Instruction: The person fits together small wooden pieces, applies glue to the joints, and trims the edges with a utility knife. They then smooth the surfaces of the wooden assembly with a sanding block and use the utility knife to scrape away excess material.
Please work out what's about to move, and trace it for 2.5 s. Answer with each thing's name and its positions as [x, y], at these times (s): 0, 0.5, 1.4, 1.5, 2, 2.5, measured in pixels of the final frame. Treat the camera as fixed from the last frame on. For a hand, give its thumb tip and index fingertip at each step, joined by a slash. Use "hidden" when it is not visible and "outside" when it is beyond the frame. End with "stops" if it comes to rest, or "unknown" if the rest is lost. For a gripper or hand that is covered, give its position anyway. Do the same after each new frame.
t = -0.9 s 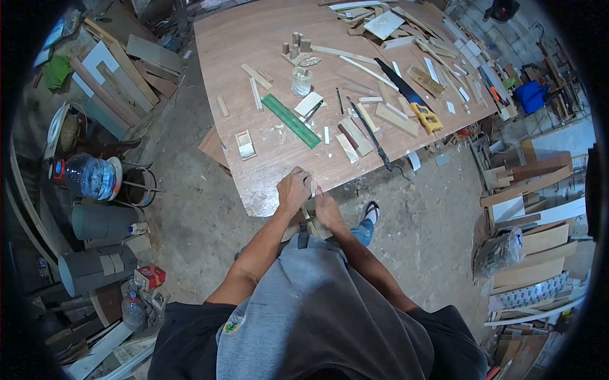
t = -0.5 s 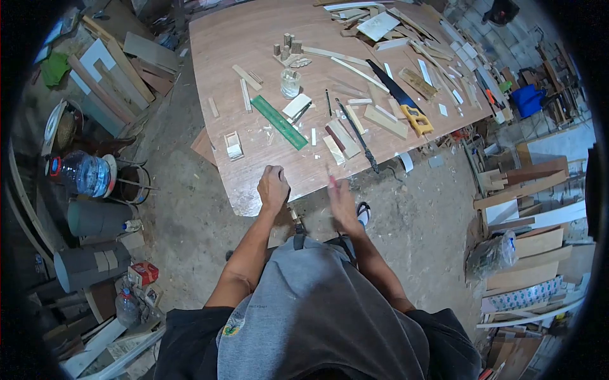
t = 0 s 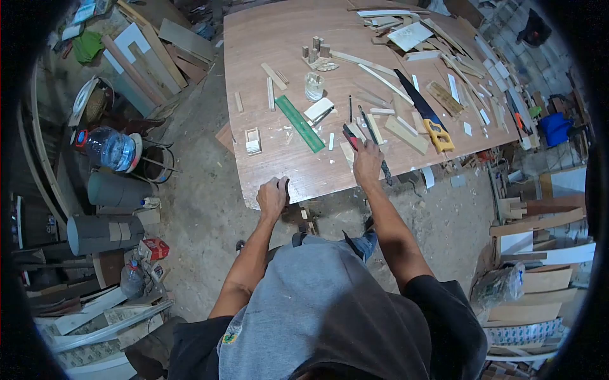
red utility knife: [353, 141] [355, 164] stops
small wooden piece: hidden hidden [302, 189] [309, 180] [282, 160] [279, 174]
left hand: [283, 178]/[280, 182] [279, 187]/[275, 194] [299, 178]/[305, 177] [306, 176]/[310, 172] [278, 158]/[282, 158] [281, 173]/[279, 172]
right hand: [361, 150]/[363, 139] [317, 179]/[316, 175] [306, 178]/[307, 174] [313, 173]/[313, 170] [287, 154]/[284, 152] [284, 166]/[283, 166]

